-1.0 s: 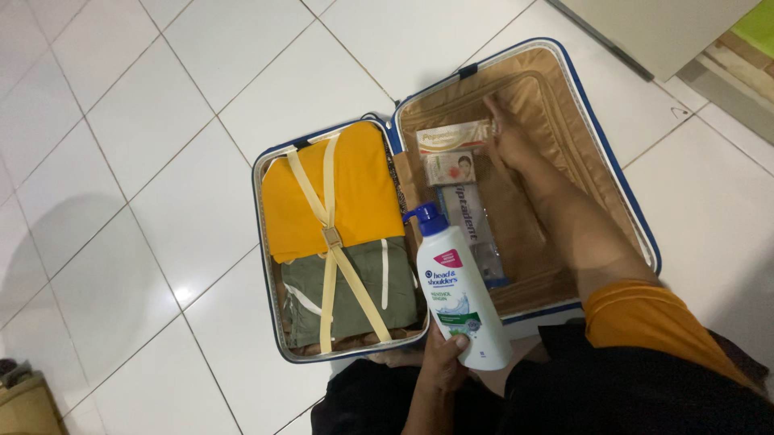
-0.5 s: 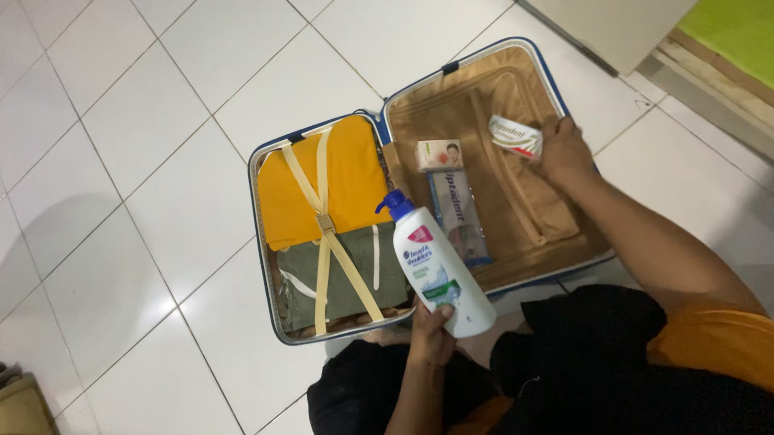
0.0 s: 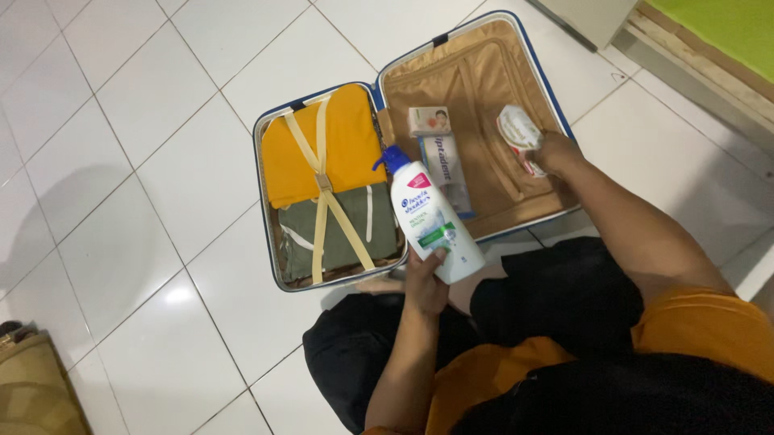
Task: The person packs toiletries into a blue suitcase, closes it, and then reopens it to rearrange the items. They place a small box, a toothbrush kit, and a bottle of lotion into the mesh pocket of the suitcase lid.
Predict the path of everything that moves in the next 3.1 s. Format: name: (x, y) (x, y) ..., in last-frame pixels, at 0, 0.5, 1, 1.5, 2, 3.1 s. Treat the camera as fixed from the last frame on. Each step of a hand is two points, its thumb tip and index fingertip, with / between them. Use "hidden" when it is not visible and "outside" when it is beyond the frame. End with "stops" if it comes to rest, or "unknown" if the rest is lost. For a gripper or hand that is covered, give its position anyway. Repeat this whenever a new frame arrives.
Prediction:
white shampoo bottle with blue pump: (429, 219) (436, 209) (464, 204) (434, 215) (410, 235) (402, 240)
Pepsodent toothpaste box: (524, 139) (475, 217) (459, 237) (427, 255) (394, 267) (387, 272)
left hand: (444, 252)/(430, 220) (453, 240)/(440, 214) (453, 266)/(444, 217) (434, 275)/(435, 238) (396, 282)/(408, 258) (382, 281)/(403, 265)
right hand: (519, 156)/(537, 143) (495, 234)/(488, 211) (472, 253)/(477, 214) (437, 278)/(442, 236) (473, 141)/(469, 136) (428, 164)/(435, 162)

